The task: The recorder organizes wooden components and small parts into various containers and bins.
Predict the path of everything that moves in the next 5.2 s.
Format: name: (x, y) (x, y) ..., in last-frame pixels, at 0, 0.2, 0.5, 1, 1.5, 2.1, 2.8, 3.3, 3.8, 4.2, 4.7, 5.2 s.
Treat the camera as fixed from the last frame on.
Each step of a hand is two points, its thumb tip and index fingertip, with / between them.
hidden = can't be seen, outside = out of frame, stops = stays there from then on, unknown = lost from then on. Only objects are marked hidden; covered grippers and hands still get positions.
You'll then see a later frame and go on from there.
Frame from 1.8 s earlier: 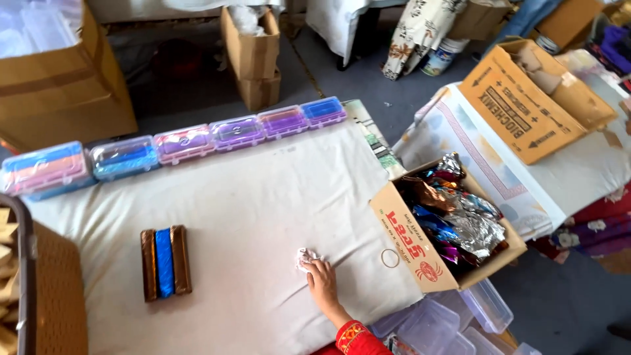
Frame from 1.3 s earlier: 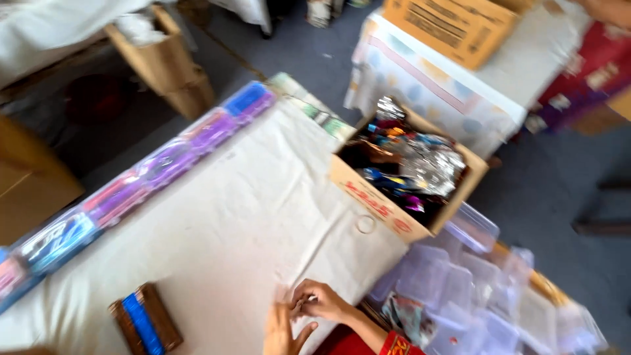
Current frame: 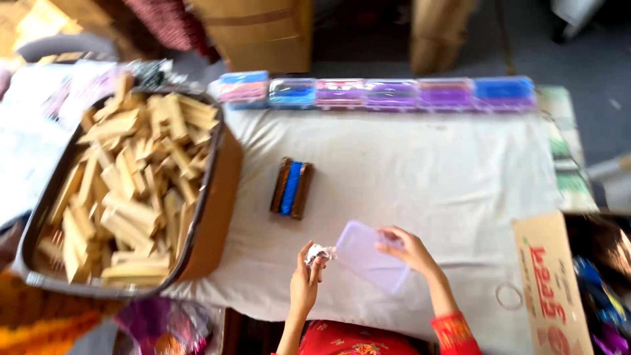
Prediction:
small white patterned cloth: (318, 254) (305, 263) (332, 262) (377, 258) (379, 249) (351, 240) (377, 229) (398, 274) (390, 267) (391, 267) (384, 249) (369, 214)
empty clear plastic hinged box: (373, 256) (354, 213) (350, 209) (346, 214) (341, 224) (355, 207) (352, 203) (354, 203) (353, 200) (352, 198) (354, 197) (361, 200)
left hand: (321, 259)/(311, 243) (307, 266)/(296, 255) (332, 271)/(318, 255) (320, 229)/(327, 205) (341, 205)/(338, 202) (344, 177)/(344, 170) (354, 246)/(328, 204) (346, 239)/(326, 211) (344, 237)/(325, 213) stops
right hand: (379, 249)/(381, 233) (345, 237)/(345, 215) (336, 276)/(331, 268) (372, 266)/(377, 251) (374, 252)/(379, 245) (351, 247)/(355, 240) (382, 234)/(384, 230) (398, 276)/(401, 267) (387, 277)/(391, 275) (388, 275)/(390, 271) (384, 245)/(390, 244) (365, 222)/(367, 214)

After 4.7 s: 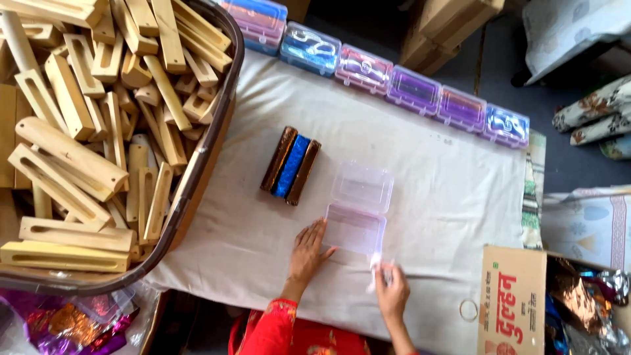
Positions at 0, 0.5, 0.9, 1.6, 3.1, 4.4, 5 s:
small white patterned cloth: (377, 269) (362, 228) (335, 214) (351, 232) (350, 238) (364, 238) (349, 213)
right hand: (378, 266)/(383, 265) (356, 235)/(360, 227) (337, 228)/(330, 217) (360, 235)/(356, 237) (354, 239)/(352, 242) (361, 234)/(359, 237) (349, 222)/(347, 212)

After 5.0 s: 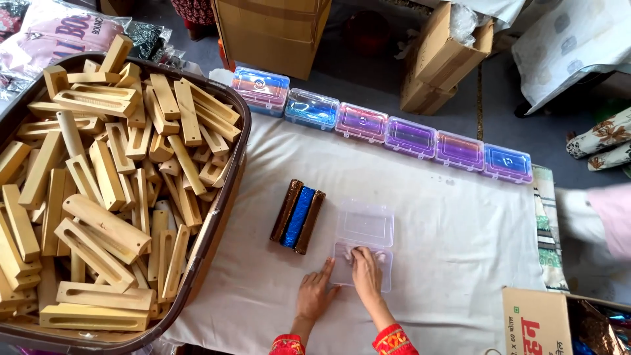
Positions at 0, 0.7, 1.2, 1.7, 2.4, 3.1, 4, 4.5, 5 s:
small white patterned cloth: (353, 253) (344, 252) (364, 271) (336, 269) (350, 254) (346, 272) (369, 258) (345, 270) (360, 264)
right hand: (353, 263)/(352, 253) (341, 259)/(342, 253) (362, 278)/(357, 277) (340, 269)/(335, 264) (342, 261)/(348, 250) (336, 273)/(341, 276) (367, 266)/(369, 261) (339, 277)/(344, 274) (361, 267)/(363, 256)

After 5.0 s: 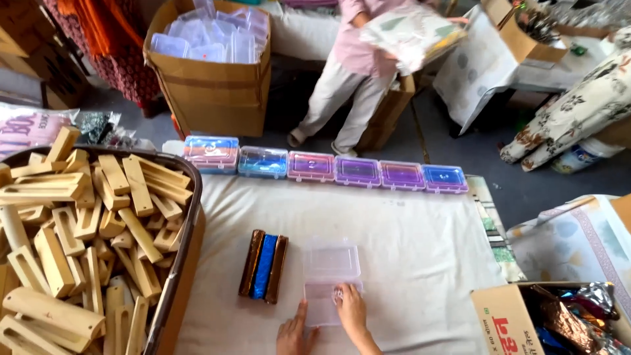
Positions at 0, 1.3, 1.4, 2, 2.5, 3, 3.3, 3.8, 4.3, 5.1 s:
small white patterned cloth: (338, 295) (331, 309) (318, 308) (348, 286) (316, 290) (337, 313) (314, 299) (348, 286) (319, 301) (332, 288)
right hand: (339, 297)/(339, 286) (335, 314)/(329, 314) (321, 309)/(317, 305) (343, 295)/(344, 284) (312, 301)/(308, 293) (348, 314)/(340, 318) (315, 303)/(310, 299) (346, 291)/(344, 289) (316, 310)/(316, 306) (334, 290)/(332, 284)

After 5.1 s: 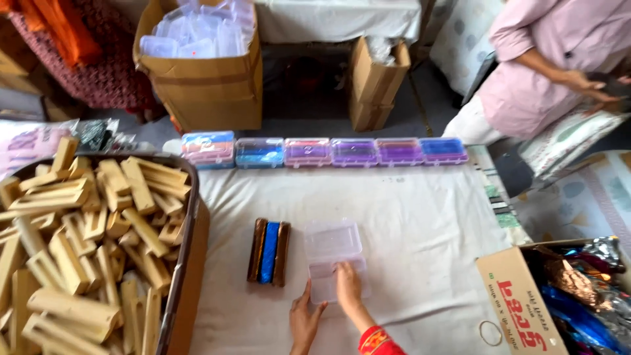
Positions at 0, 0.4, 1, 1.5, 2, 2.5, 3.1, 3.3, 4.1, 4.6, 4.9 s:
small white patterned cloth: (338, 268) (322, 290) (333, 291) (335, 290) (343, 286) (350, 273) (315, 272) (331, 290) (347, 272) (347, 272) (351, 268)
left hand: (328, 301)/(309, 278) (328, 301)/(309, 277) (330, 300)/(311, 276) (328, 306)/(312, 278) (327, 303)/(309, 278) (324, 303)/(309, 278) (319, 305)/(309, 279) (321, 304)/(310, 279) (319, 300)/(308, 271) stops
right hand: (340, 270)/(338, 264) (326, 286)/(324, 283) (338, 294)/(331, 293) (336, 291)/(332, 287) (343, 292)/(341, 292) (352, 280)/(350, 275) (313, 279)/(310, 272) (339, 293)/(332, 292) (351, 276)/(346, 272) (348, 281)/(344, 274) (349, 275)/(345, 269)

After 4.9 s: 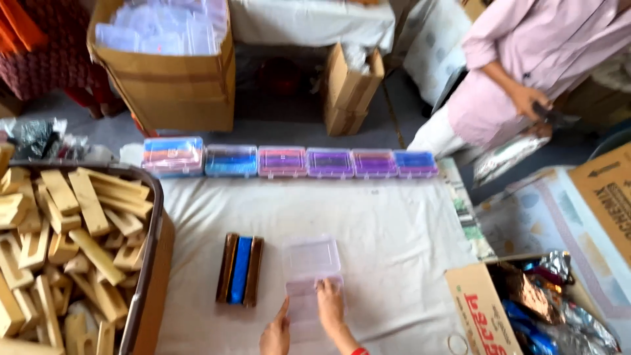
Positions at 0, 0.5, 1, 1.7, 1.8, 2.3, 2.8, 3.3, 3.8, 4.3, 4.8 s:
small white patterned cloth: (323, 285) (294, 311) (322, 306) (441, 298) (446, 300) stops
brown foil-wrapped block: (253, 272) (253, 272) (253, 272) (253, 272) (253, 272) (250, 259) (261, 272) (267, 290) (267, 292) (294, 299) (299, 302)
left hand: (287, 319)/(285, 296) (285, 321)/(282, 297) (284, 317)/(279, 293) (280, 313)/(275, 291) (278, 315)/(275, 292) (258, 282)/(251, 273) (263, 293)/(256, 278) (260, 308)/(255, 294) (270, 317)/(255, 299) (283, 310)/(288, 310) (286, 303)/(302, 305)
right hand: (320, 292)/(317, 285) (295, 312)/(291, 310) (322, 307)/(318, 311) (397, 292)/(410, 279) (351, 302)/(365, 280) (309, 317)/(326, 283) (308, 323)/(326, 284) (309, 317)/(322, 279) (311, 318)/(319, 288) (310, 306)/(303, 288) (318, 301)/(307, 289)

